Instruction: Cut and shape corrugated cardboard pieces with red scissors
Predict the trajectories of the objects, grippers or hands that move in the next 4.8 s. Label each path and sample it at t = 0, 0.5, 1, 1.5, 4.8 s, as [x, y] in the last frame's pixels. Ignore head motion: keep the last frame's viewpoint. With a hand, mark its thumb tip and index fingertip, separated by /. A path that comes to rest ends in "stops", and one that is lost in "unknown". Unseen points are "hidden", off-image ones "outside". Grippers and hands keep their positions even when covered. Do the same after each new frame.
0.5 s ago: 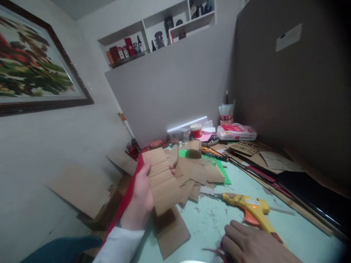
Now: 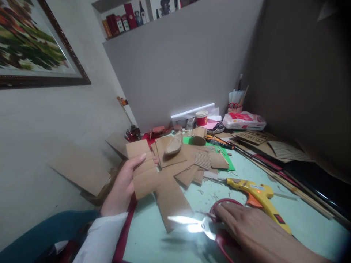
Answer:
red-handled scissors: [211, 226] [177, 193] [199, 210] [248, 189] [237, 153]
cardboard rectangle with red and white logo: [173, 205] [177, 205] [191, 225] [181, 192] [209, 183]
creased plain cardboard rectangle: [143, 169] [149, 212] [168, 212] [214, 192] [258, 139]
left hand: [147, 157]/[152, 156] [150, 191]/[151, 186] [167, 184]/[153, 170] [187, 163]/[187, 155] [204, 159]/[196, 173]
right hand: [223, 230]/[218, 232] [184, 200]/[184, 197] [181, 227]/[193, 216] [213, 204]/[221, 194] [243, 156]/[243, 161]

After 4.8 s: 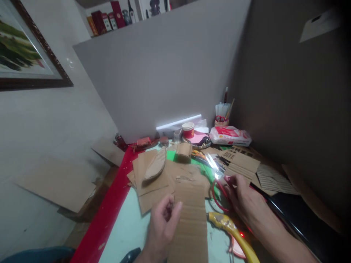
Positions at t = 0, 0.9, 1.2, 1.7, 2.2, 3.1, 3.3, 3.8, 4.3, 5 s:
red-handled scissors: [220, 184] [258, 212] [258, 212] [220, 180] [221, 179] [228, 241] [230, 243] [231, 246] [228, 245] [228, 247]
cardboard rectangle with red and white logo: [189, 221] [183, 230] [172, 243] [173, 232] [170, 225] [166, 241] [168, 243] [171, 247] [172, 248] [177, 253]
creased plain cardboard rectangle: [242, 167] [251, 190] stops
left hand: [180, 200]/[172, 215] [170, 200]/[169, 210] [163, 193]/[165, 200] [174, 193]/[176, 191] [170, 193]/[172, 190] [174, 206]/[178, 204] [175, 210]/[180, 204] [179, 216]/[183, 207] [179, 213]/[185, 210] [186, 218]/[192, 216]
right hand: [227, 185]/[227, 189] [186, 196]/[188, 181] [180, 194]/[190, 201] [217, 188]/[219, 184] [220, 181]/[223, 175] outside/[208, 235] outside/[211, 238] outside/[211, 242] [209, 243]/[219, 255] [200, 252]/[218, 255]

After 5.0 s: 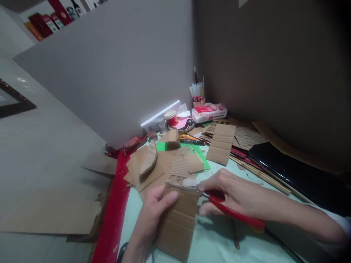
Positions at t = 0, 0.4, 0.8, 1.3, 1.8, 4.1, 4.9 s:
red-handled scissors: [215, 199] [216, 203] [214, 169] [218, 147] [232, 149] stops
cardboard rectangle with red and white logo: [178, 222] [180, 226] [177, 211] [164, 204] [141, 201] [164, 195] [220, 166]
left hand: [180, 191]/[186, 188] [185, 195]/[191, 195] [177, 183]/[178, 177] [149, 169]/[149, 170] [131, 169]/[138, 176] [138, 156]/[143, 157] [180, 150]/[168, 130]
right hand: [195, 212]/[213, 210] [193, 212]/[216, 210] [205, 169]/[205, 165] [215, 151]/[216, 146] [185, 196]/[182, 184] unknown

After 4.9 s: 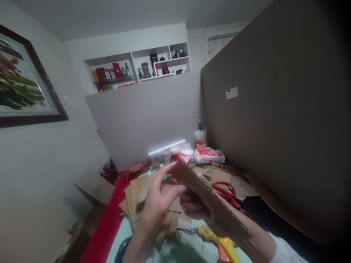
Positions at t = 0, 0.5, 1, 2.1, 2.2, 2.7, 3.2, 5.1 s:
cardboard rectangle with red and white logo: [208, 202] [186, 208] [170, 207] [162, 197] [162, 197] [161, 194] [166, 202] [182, 185]
left hand: [182, 184]/[176, 167] [169, 178]/[161, 181] [155, 170]/[148, 175] [152, 175]/[161, 166] [150, 175]/[160, 166] [151, 175]/[162, 171] [151, 170]/[164, 169] unknown
right hand: [182, 172]/[182, 198] [187, 170]/[183, 171] [178, 187]/[178, 182] [187, 191]/[179, 194] [187, 192]/[179, 196] [184, 190]/[177, 193] [183, 182]/[179, 175] [188, 193]/[195, 200]

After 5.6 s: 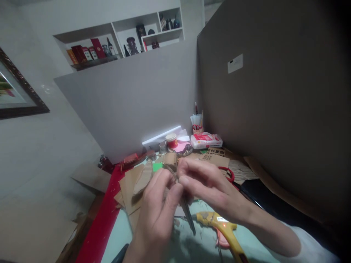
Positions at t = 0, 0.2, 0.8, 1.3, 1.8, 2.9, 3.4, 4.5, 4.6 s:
cardboard rectangle with red and white logo: [183, 199] [183, 198] [182, 201] [182, 208] [185, 210] [186, 204] [180, 198] [183, 202] [182, 201]
left hand: [181, 180]/[177, 196] [178, 179]/[178, 199] [178, 185]/[181, 209] [179, 189]/[178, 215] [178, 185]/[179, 211] [172, 186]/[175, 212] [168, 183]/[172, 207] [180, 186]/[178, 202] [180, 187]/[178, 202]
right hand: [176, 177]/[189, 189] [172, 179]/[188, 186] [175, 181]/[188, 190] [179, 197]/[189, 198] [179, 194]/[190, 196] [178, 195]/[193, 199] [178, 194]/[192, 202] [177, 177]/[193, 196] [177, 178]/[193, 196]

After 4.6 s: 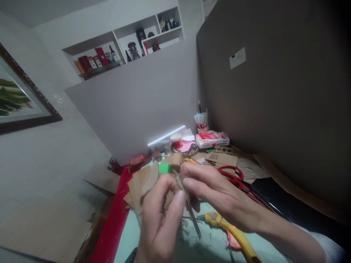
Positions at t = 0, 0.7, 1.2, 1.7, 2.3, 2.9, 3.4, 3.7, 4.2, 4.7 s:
cardboard rectangle with red and white logo: [187, 202] [189, 204] [190, 204] [189, 204] [187, 200] [184, 191] [182, 166] [180, 164] [178, 163] [175, 168]
left hand: [184, 188]/[183, 203] [184, 188]/[184, 205] [185, 187]/[184, 206] [185, 187]/[184, 206] [182, 188]/[182, 204] [183, 193]/[189, 203] [186, 193]/[191, 202] [181, 192]/[185, 208] [176, 191]/[171, 208] [178, 187]/[176, 205]
right hand: [182, 179]/[197, 197] [179, 185]/[192, 193] [181, 184]/[196, 194] [180, 183]/[191, 193] [183, 185]/[196, 193] [187, 188]/[202, 196] [197, 201]/[216, 213] [195, 206]/[214, 219] [192, 207]/[203, 221] [196, 201]/[207, 208]

